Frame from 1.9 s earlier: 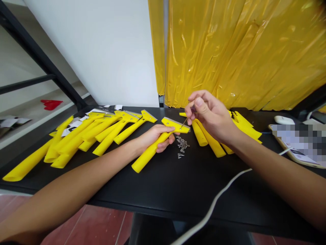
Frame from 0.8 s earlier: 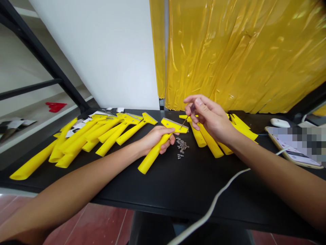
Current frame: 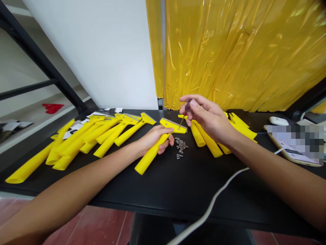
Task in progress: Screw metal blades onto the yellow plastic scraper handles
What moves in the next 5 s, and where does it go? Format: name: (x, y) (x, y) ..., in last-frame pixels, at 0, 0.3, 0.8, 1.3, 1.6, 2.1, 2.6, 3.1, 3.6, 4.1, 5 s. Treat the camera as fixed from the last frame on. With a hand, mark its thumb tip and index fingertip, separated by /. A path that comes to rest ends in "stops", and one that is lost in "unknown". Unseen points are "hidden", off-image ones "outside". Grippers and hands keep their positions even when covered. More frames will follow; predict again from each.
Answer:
small screwdriver: (185, 114) (184, 115) (186, 116) (187, 117) (188, 117) (187, 116) (180, 117) (176, 113) (178, 114) stops
yellow plastic scraper handle: (155, 148) (155, 147) (155, 148) (155, 147) (155, 148) (155, 148) (157, 149) (157, 152) (156, 148) (158, 147) (162, 147)
metal scraper blade: (174, 123) (174, 123) (176, 124) (176, 125) (177, 125) (178, 125) (180, 128) (185, 135) (181, 130) (181, 128) (189, 132)
left hand: (176, 129)/(173, 142) (175, 129)/(172, 143) (178, 129)/(174, 144) (178, 130)/(175, 139) (178, 130)/(176, 140) (178, 131)/(176, 137) (181, 134)/(179, 136) (183, 140)/(182, 146) (174, 136)/(179, 138) (176, 132)/(178, 130) (179, 137)/(182, 123)
right hand: (190, 102)/(182, 104) (187, 106)/(181, 107) (190, 102)/(186, 105) (190, 102)/(191, 105) (190, 102)/(188, 105) (190, 100)/(189, 106) (190, 104)/(184, 109) (176, 107)/(168, 116) (186, 94)/(180, 106) (178, 99)/(180, 102) (177, 103)/(173, 102)

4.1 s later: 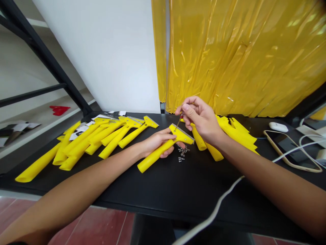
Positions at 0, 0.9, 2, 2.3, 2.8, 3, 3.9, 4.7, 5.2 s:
small screwdriver: (180, 118) (182, 117) (184, 119) (183, 120) (184, 117) (184, 117) hidden (214, 125) hidden
yellow plastic scraper handle: (161, 150) (165, 150) (165, 150) (165, 150) (165, 151) (165, 151) (160, 142) (159, 143) (167, 135)
metal scraper blade: (183, 131) (191, 136) (191, 137) (191, 137) (192, 138) (192, 138) (190, 134) (208, 126) hidden
left hand: (178, 136)/(180, 134) (181, 140)/(184, 127) (183, 141)/(181, 127) (183, 141)/(182, 127) (183, 142)/(182, 127) (182, 141)/(182, 127) (175, 134)/(177, 117) (176, 135)/(178, 116) (175, 139)/(186, 122)
right hand: (182, 105)/(183, 107) (180, 108)/(177, 107) (182, 107)/(185, 107) (182, 106)/(180, 108) (186, 104)/(187, 106) (186, 105)/(180, 108) (183, 128)/(191, 133) (212, 129)/(215, 133) (189, 134)/(189, 124)

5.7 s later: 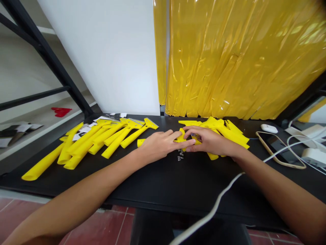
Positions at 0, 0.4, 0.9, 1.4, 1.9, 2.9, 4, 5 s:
small screwdriver: hidden hidden hidden hidden hidden (227, 113) (187, 111) (182, 120)
yellow plastic scraper handle: (164, 140) (163, 140) (163, 140) (163, 137) (158, 133) (151, 132) stops
yellow plastic scraper handle: (120, 140) (120, 140) (120, 140) (120, 140) (120, 140) (134, 133) (160, 140) (159, 144)
metal scraper blade: (137, 121) (137, 121) (137, 121) (137, 121) (137, 121) hidden (176, 123) (180, 130)
left hand: (167, 143)/(190, 142) (170, 141)/(187, 134) (167, 141)/(182, 141) (170, 138)/(178, 137) (167, 122)/(169, 124) (147, 121)/(146, 120) (177, 127)/(171, 136) (176, 132)/(172, 141)
right hand: (185, 150)/(183, 140) (185, 152)/(182, 136) (215, 125)/(218, 114) (228, 127)/(226, 126) (219, 115)/(218, 115) (217, 114)/(215, 114) (190, 96)/(187, 104) (184, 112)/(176, 118)

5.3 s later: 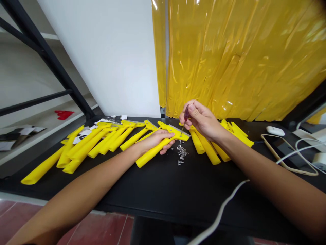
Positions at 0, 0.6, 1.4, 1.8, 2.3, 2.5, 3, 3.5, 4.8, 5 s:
small screwdriver: (184, 120) (184, 121) (186, 125) (185, 128) (186, 127) (185, 127) (185, 127) (184, 127) (180, 128) (180, 125)
yellow plastic scraper handle: (159, 146) (162, 150) (163, 151) (163, 151) (163, 151) (162, 151) (162, 150) (162, 150) (161, 152) (162, 155)
metal scraper blade: (180, 131) (181, 131) (181, 133) (182, 134) (182, 133) (182, 134) (181, 133) (181, 132) (184, 136) (187, 140)
left hand: (177, 134)/(173, 143) (179, 135)/(174, 144) (180, 136)/(176, 143) (180, 137)/(177, 145) (180, 137)/(176, 144) (180, 137)/(177, 143) (179, 136)/(176, 143) (179, 136)/(176, 143) (181, 140)/(176, 148) (184, 143)/(178, 151)
right hand: (190, 105)/(186, 113) (184, 105)/(179, 108) (183, 112)/(183, 112) (180, 116)/(185, 116) (181, 116)/(181, 115) (182, 113)/(182, 113) (182, 119)/(182, 119) (181, 117)/(180, 119) (183, 115)/(181, 125) (177, 121)/(177, 116)

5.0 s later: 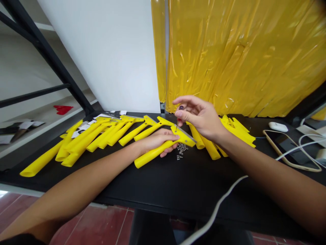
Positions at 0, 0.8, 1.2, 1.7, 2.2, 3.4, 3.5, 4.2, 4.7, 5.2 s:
small screwdriver: (179, 117) (180, 121) (180, 121) (180, 119) (176, 119) (178, 119) (178, 120) (180, 121) (188, 124) (190, 127)
metal scraper blade: (186, 133) (189, 140) stops
left hand: (183, 137)/(177, 145) (183, 143)/(176, 152) (184, 142)/(178, 154) (184, 143)/(178, 154) (184, 142)/(178, 153) (184, 142)/(179, 154) (184, 142)/(179, 154) (185, 142)/(179, 154) stops
right hand: (175, 112)/(175, 108) (178, 115)/(179, 114) (176, 111)/(176, 114) (176, 112)/(176, 110) (175, 110)/(174, 114) (175, 114)/(175, 110) (174, 117)/(179, 112) (175, 114)/(177, 111) (186, 120)/(188, 117) (193, 126)/(185, 119)

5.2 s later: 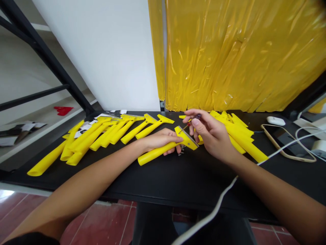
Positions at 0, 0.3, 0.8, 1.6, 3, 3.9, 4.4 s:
small screwdriver: (190, 123) (216, 108) hidden hidden hidden hidden hidden
yellow plastic scraper handle: (165, 148) (164, 147) (165, 137) (166, 136) (159, 130) (163, 141) (163, 139)
metal scraper blade: (190, 136) (187, 132) (189, 132) (191, 130) (199, 134) hidden hidden
left hand: (187, 140)/(181, 152) (186, 136)/(180, 145) (178, 136)/(183, 128) (177, 135)/(184, 132) (172, 128)/(177, 123) (179, 128)/(180, 133) (181, 134)/(176, 137)
right hand: (193, 122)/(185, 115) (208, 113)/(200, 108) (185, 146)/(183, 125) (187, 142)/(186, 119) (202, 144)/(196, 123) (196, 133)/(194, 127) (190, 137)/(191, 136)

